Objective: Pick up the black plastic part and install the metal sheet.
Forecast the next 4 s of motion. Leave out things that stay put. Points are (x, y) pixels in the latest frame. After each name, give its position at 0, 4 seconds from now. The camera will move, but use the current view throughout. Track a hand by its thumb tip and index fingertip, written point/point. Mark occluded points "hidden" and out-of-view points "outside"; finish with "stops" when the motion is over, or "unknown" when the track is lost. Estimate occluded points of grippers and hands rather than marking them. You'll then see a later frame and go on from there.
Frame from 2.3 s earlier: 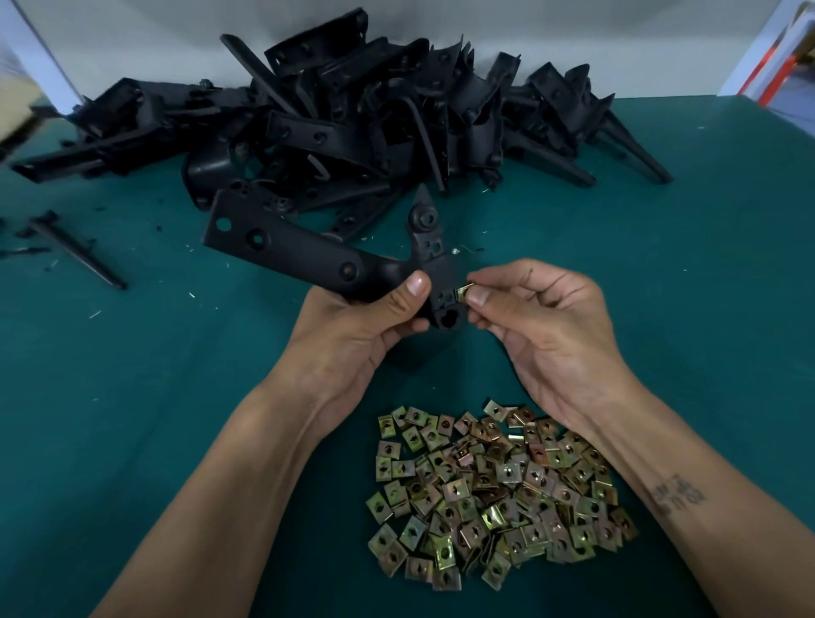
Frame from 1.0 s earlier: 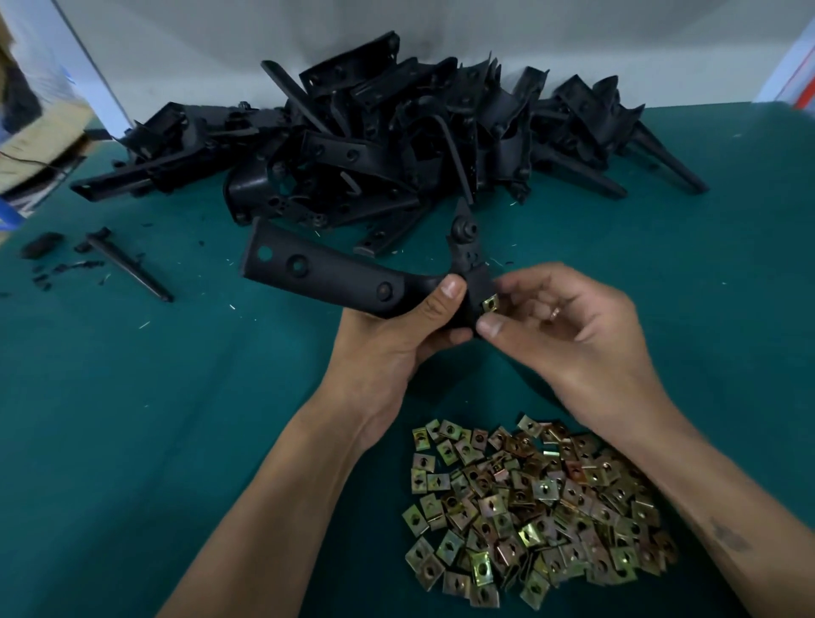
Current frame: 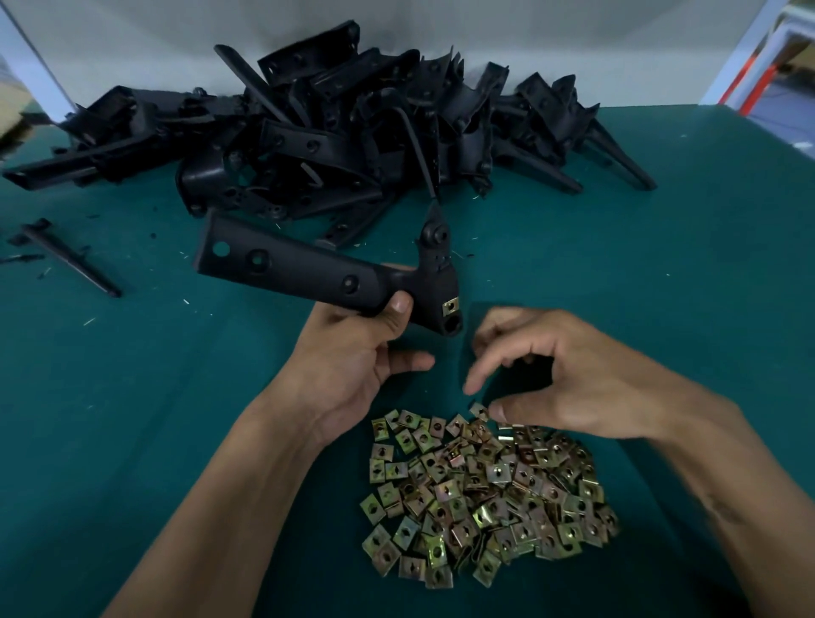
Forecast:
left hand: (412, 294)/(423, 285) (508, 282)/(535, 267)
right hand: (485, 417)/(474, 398) outside

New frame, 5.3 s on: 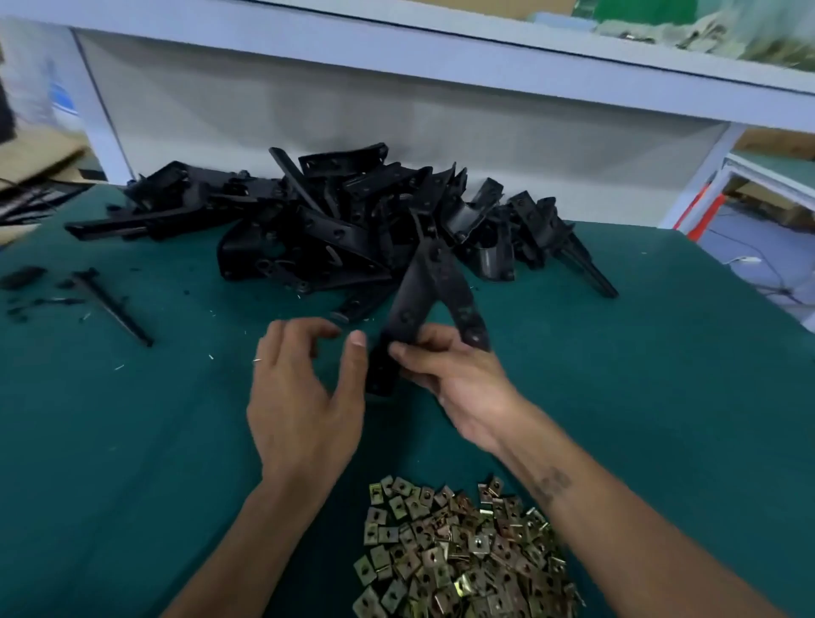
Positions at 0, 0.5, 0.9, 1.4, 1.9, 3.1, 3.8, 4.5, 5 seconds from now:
black plastic angled bracket: (418, 291) (413, 317) (395, 323) (360, 347) (349, 341) (368, 346) (367, 349) (384, 360) (365, 350)
brass-colored metal clip: hidden hidden hidden hidden (494, 456) (438, 386) (417, 400) (424, 419) (413, 394)
brass-colored metal clip: hidden hidden hidden hidden hidden hidden hidden (480, 492) (474, 477)
left hand: (353, 331)/(339, 335) (345, 323)/(331, 396) (307, 315)/(336, 298) (384, 338)/(394, 360) (380, 335)/(376, 369) (397, 351)/(420, 355) (398, 359)/(423, 363) (413, 373)/(412, 390) (393, 354)/(386, 372)
right hand: (389, 353)/(391, 344) (352, 338)/(348, 320) (421, 373)/(405, 330) (431, 362)/(419, 344) (495, 464)/(495, 462) (446, 396)/(446, 386) (425, 420)/(428, 405) (473, 451)/(472, 432) (474, 491)/(486, 482)

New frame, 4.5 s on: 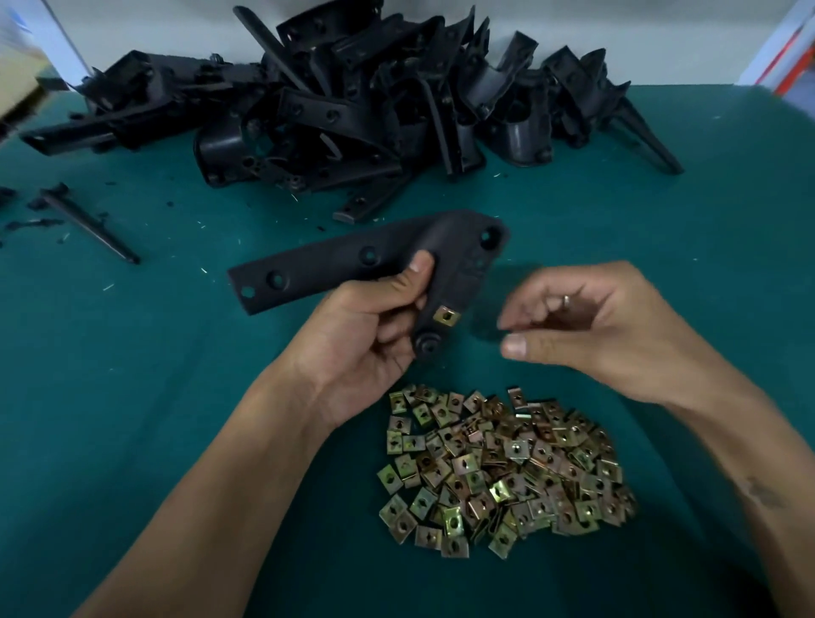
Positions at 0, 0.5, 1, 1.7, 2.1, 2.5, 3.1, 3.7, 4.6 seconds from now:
black plastic angled bracket: (392, 248) (368, 240) (383, 243) (386, 243) (388, 246) (397, 255) (392, 249) (385, 245) (390, 249)
brass-colored metal clip: (446, 316) (431, 289) (446, 301) (450, 298) (449, 305) (445, 321) (437, 319) (439, 306) (442, 317)
brass-colored metal clip: (516, 395) (509, 378) (495, 270) (491, 251) (493, 261) (489, 275) (484, 279) (487, 264) (478, 268)
left hand: (430, 262)/(429, 284) (404, 242)/(396, 264) (425, 251)/(416, 277) (427, 249)/(417, 277) (429, 254)/(424, 273) (433, 266)/(428, 289) (425, 257)/(415, 282) (422, 252)/(419, 270) (430, 261)/(425, 290)
right hand: (507, 349)/(505, 330) (508, 394)/(522, 384) (495, 285)/(493, 270) (496, 272)/(496, 253) (493, 270)/(498, 255) (489, 290)/(496, 270) (489, 284)/(484, 290) (488, 279)/(490, 248) (493, 290)/(503, 280)

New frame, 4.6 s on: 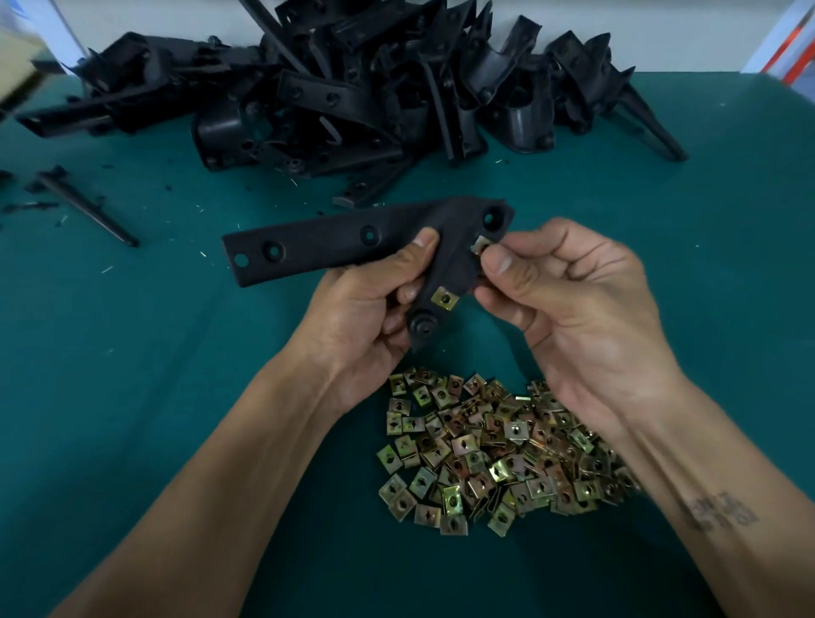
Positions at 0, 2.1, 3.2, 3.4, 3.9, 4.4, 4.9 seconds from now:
black plastic angled bracket: (392, 229) outside hidden hidden hidden hidden hidden
black plastic angled bracket: (632, 103) (632, 103) (632, 103) (634, 97) (667, 79) (515, 99) (351, 263)
left hand: (432, 241)/(427, 270) outside (390, 246)/(414, 243) (402, 259)/(428, 249) (408, 261)/(430, 254) (427, 229)/(442, 240) (363, 203)/(383, 201)
right hand: (496, 269)/(505, 260) outside (768, 137)/(762, 137) (638, 135)/(648, 128) (679, 119)/(693, 127) (469, 209)/(461, 194) (423, 319)/(404, 327)

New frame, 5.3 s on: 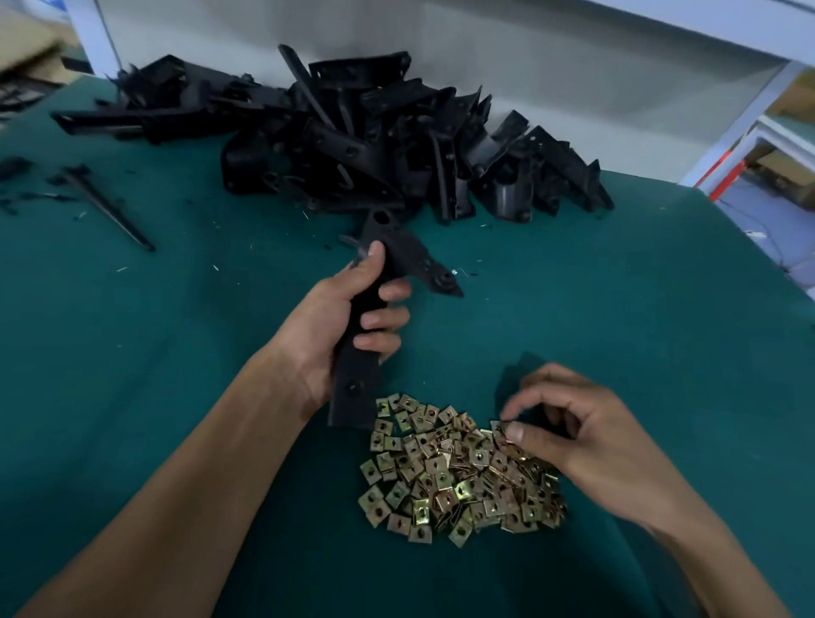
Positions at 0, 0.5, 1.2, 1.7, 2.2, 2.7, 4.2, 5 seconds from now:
black plastic angled bracket: (363, 306) (385, 319) (386, 318) (387, 317) (402, 333) (402, 346) (391, 335) (397, 343)
brass-colored metal clip: (500, 428) (523, 302) (461, 312) (462, 319) (477, 351) (479, 367) (459, 339) (466, 352)
brass-colored metal clip: hidden (508, 409) (508, 409) (508, 409) (508, 409) (508, 409) hidden (473, 306)
left hand: (389, 246)/(392, 264) (427, 290)/(420, 299) (436, 303)/(427, 301) (435, 306)/(418, 317) (445, 329)/(443, 341) (451, 344)/(440, 362) (447, 319)/(434, 337) (445, 319)/(443, 346)
right hand: (505, 435)/(502, 425) (523, 309)/(521, 299) (467, 320)/(467, 306) (470, 328)/(472, 316) (489, 355)/(474, 343) (483, 369)/(476, 370) (466, 336)/(472, 322) (474, 313)/(473, 301)

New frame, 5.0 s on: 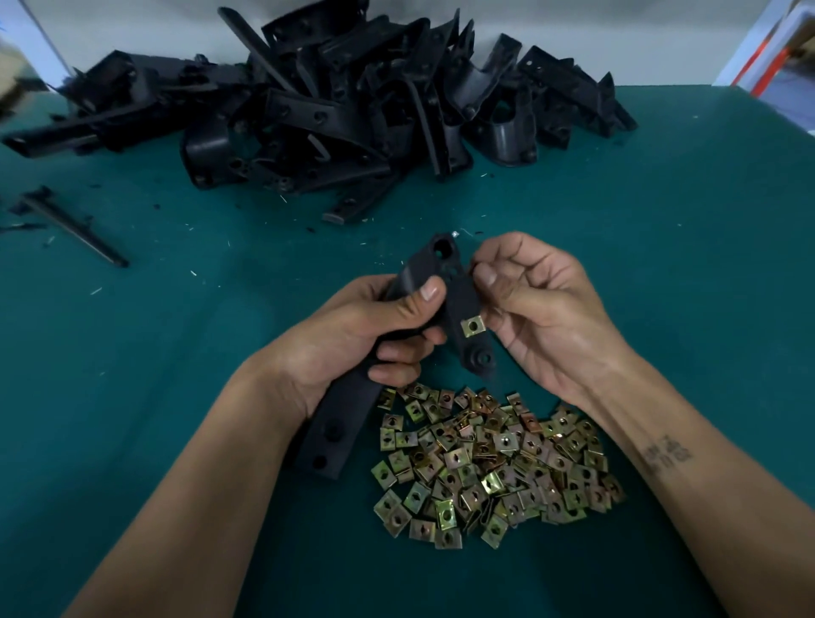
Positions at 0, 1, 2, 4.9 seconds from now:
black plastic angled bracket: (386, 329) (388, 332) (386, 329) outside
brass-colored metal clip: (472, 326) (478, 337) (474, 330) outside
brass-colored metal clip: (475, 270) (479, 283) (468, 268) outside
left hand: (441, 291)/(445, 323) (451, 301)/(452, 331) (446, 299)/(438, 325) outside
right hand: (477, 278)/(474, 264) (490, 270)/(492, 254) (480, 256)/(495, 264) outside

